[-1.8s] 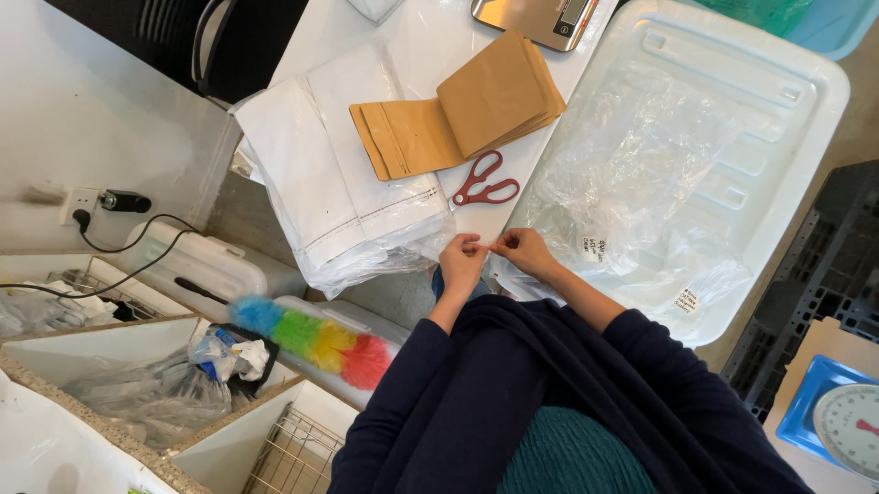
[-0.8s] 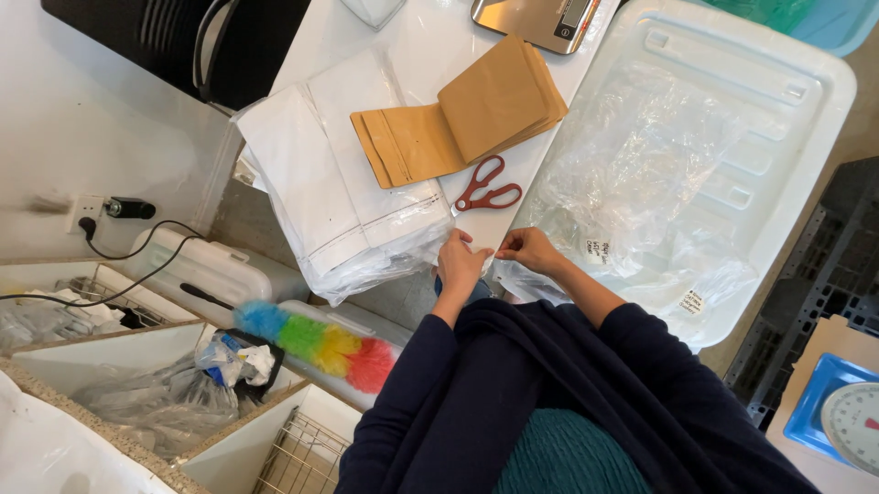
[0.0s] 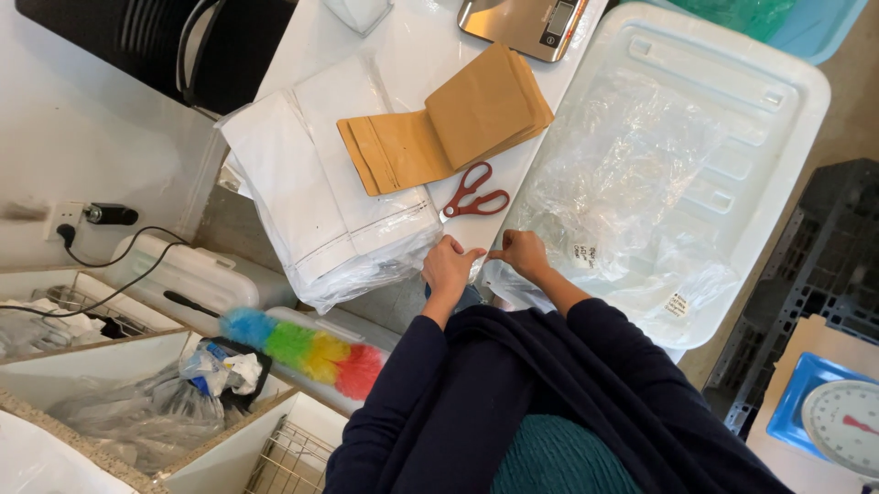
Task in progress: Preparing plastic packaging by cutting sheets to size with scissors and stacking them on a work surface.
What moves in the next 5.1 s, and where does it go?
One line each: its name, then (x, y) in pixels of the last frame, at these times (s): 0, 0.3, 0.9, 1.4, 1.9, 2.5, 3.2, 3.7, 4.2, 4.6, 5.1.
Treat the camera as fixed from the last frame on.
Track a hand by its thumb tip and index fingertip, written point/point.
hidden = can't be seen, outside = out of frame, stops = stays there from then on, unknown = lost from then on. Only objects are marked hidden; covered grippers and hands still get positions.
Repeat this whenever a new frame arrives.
plastic-wrapped pack of white pouches: (330, 185) (330, 185) (331, 186) (327, 192) (331, 190) (270, 200) (296, 140) (378, 140) (352, 157) (347, 166) (356, 169)
left hand: (484, 253)/(461, 257) (485, 261)/(462, 259) (365, 273)/(368, 280) (347, 282)/(353, 279) (310, 272)/(324, 268) (193, 258)/(221, 263) (236, 179)/(252, 176) (419, 172)/(422, 169) (415, 212)/(415, 188) (434, 255)/(437, 251) (464, 272)/(464, 267)
right hand: (482, 259)/(506, 251) (499, 273)/(513, 266) (491, 214)/(478, 196) (420, 226)/(401, 200) (383, 211)/(405, 143) (417, 178)/(436, 193) (352, 189)/(333, 217) (379, 227)/(370, 250) (423, 263)/(420, 280) (456, 223)/(447, 216) (446, 232)/(447, 227)

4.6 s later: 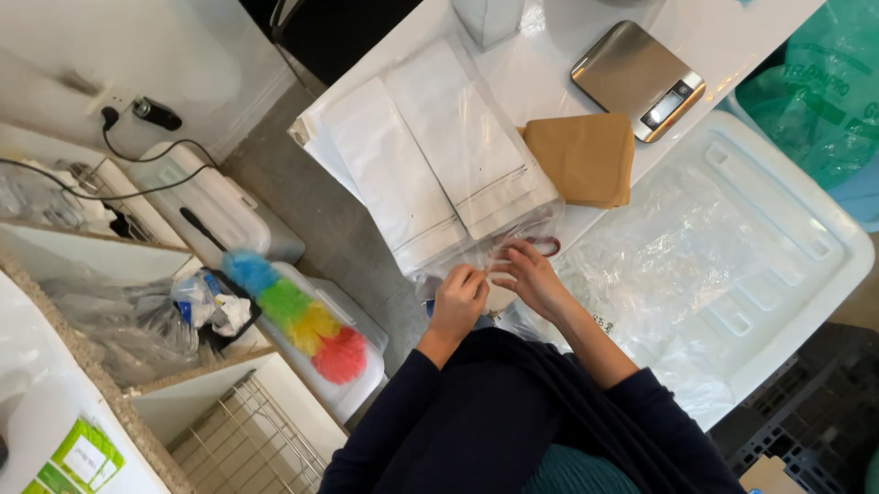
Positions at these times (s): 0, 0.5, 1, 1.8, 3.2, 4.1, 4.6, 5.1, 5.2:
left hand: (480, 276)/(486, 274) (499, 302)/(499, 296) (503, 251)/(502, 245) (508, 255)/(504, 241) (501, 269)/(501, 258) (578, 291)/(572, 295) (546, 293)/(543, 290) (522, 306)/(524, 300) (517, 307)/(518, 302)
right hand: (508, 252)/(501, 242) (495, 257)/(498, 253) (513, 252)/(525, 233) (509, 246)/(511, 247) (507, 131)/(503, 130) (579, 276)/(583, 265) (561, 292)/(554, 291) (537, 312)/(536, 310) (533, 312)/(533, 311)

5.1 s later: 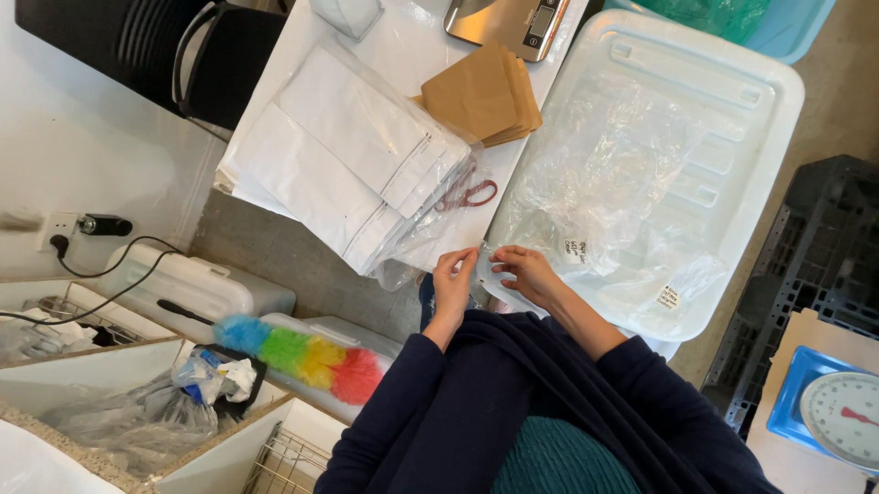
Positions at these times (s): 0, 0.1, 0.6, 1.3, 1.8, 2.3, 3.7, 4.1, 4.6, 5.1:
left hand: (477, 253)/(477, 248) (474, 256)/(474, 252) (474, 252)/(472, 253) (479, 247)/(469, 252) (476, 248)/(464, 257) (466, 247)/(446, 257) (479, 252)/(461, 223) (486, 242)/(461, 212) (456, 234)/(435, 223) (457, 252)/(448, 242)
right hand: (495, 254)/(495, 253) (493, 256)/(493, 255) (483, 248)/(493, 254) (479, 246)/(489, 249) (506, 263)/(512, 258) (478, 246)/(479, 253) (514, 273)/(517, 271) (510, 277)/(512, 275) (482, 253)/(484, 257) (472, 239)/(479, 251)

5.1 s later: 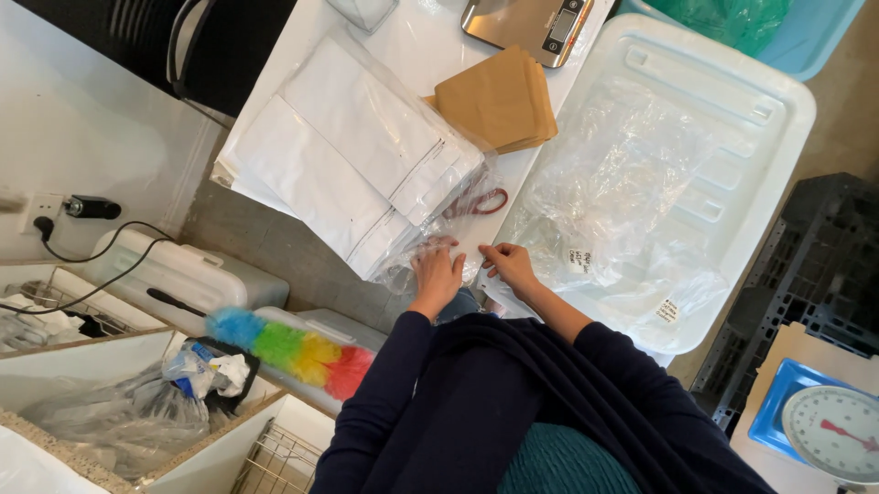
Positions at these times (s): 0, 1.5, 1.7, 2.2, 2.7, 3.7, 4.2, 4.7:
plastic-wrapped pack of white pouches: (361, 158) (355, 162) (350, 163) (350, 168) (348, 169) (350, 161) stops
left hand: (463, 258)/(454, 247) (398, 274)/(394, 274) (379, 286)/(380, 284) (391, 290)/(398, 281) (393, 274)/(384, 269) (409, 283)/(402, 274) (449, 285)/(458, 283) (453, 236)/(454, 239)
right hand: (479, 246)/(485, 258) (472, 255)/(469, 246) (449, 265)/(441, 258) (410, 259)/(402, 258) (387, 275)/(381, 270) (347, 220)/(346, 222) (361, 190)/(358, 196) (461, 236)/(456, 236)

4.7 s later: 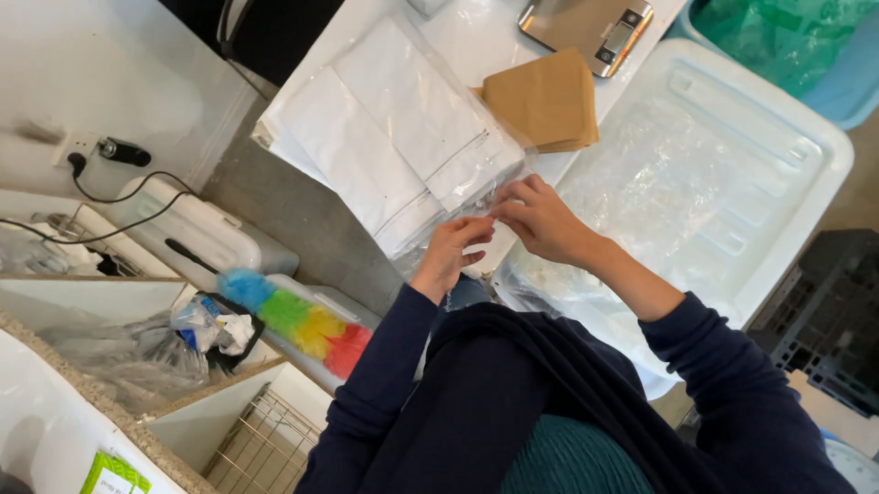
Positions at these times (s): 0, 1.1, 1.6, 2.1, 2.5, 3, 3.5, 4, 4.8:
left hand: (490, 219)/(489, 223) (477, 285)/(474, 279) (459, 290)/(448, 268) (463, 280)/(457, 261) (464, 275)/(454, 256) (468, 270)/(450, 252) (470, 269)/(446, 259) (471, 280)/(440, 261) (466, 267)/(462, 267)
right hand: (500, 219)/(496, 218) (479, 285)/(480, 288) (488, 292)/(493, 290) (482, 277)/(487, 274) (476, 281)/(479, 267) (481, 273)/(481, 257) (480, 270)/(480, 254) (466, 271)/(475, 257) (453, 273)/(464, 255)

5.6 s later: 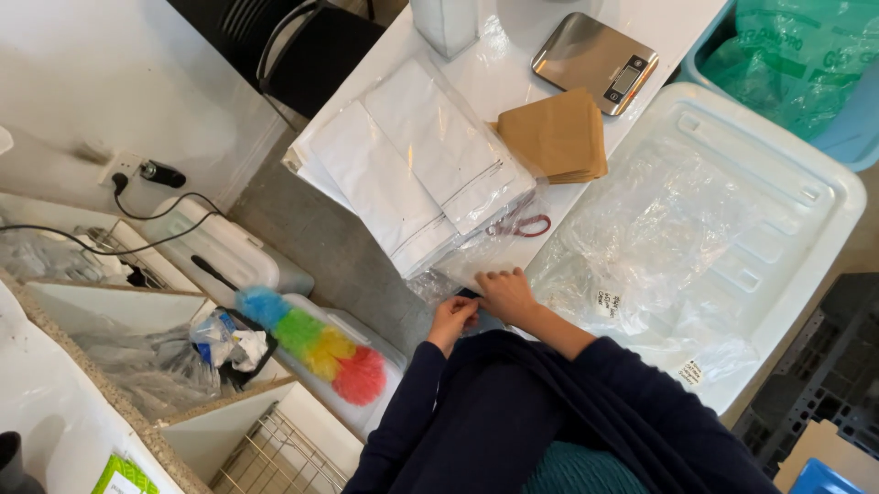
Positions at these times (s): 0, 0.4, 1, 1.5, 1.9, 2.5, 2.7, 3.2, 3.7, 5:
plastic-wrapped pack of white pouches: (419, 172) (418, 169) (418, 167) (414, 159) (400, 149) (369, 124) (367, 121) (374, 116) (367, 114) (369, 124)
left hand: (478, 303)/(476, 301) (454, 256)/(463, 264) (455, 266)/(444, 282) (409, 218)/(388, 239) (384, 194)/(364, 202) (339, 148)/(308, 163) (343, 140)/(307, 155) (353, 165)/(304, 145) (407, 201)/(407, 179) (410, 136)/(385, 135)
right hand: (479, 300)/(482, 282) (484, 248)/(467, 242) (464, 187)/(503, 142) (458, 176)/(500, 127) (442, 173)/(481, 145) (395, 136)/(430, 131) (388, 127)/(418, 132) (404, 126)/(429, 126) (402, 129)/(430, 124) (400, 145)/(412, 135)

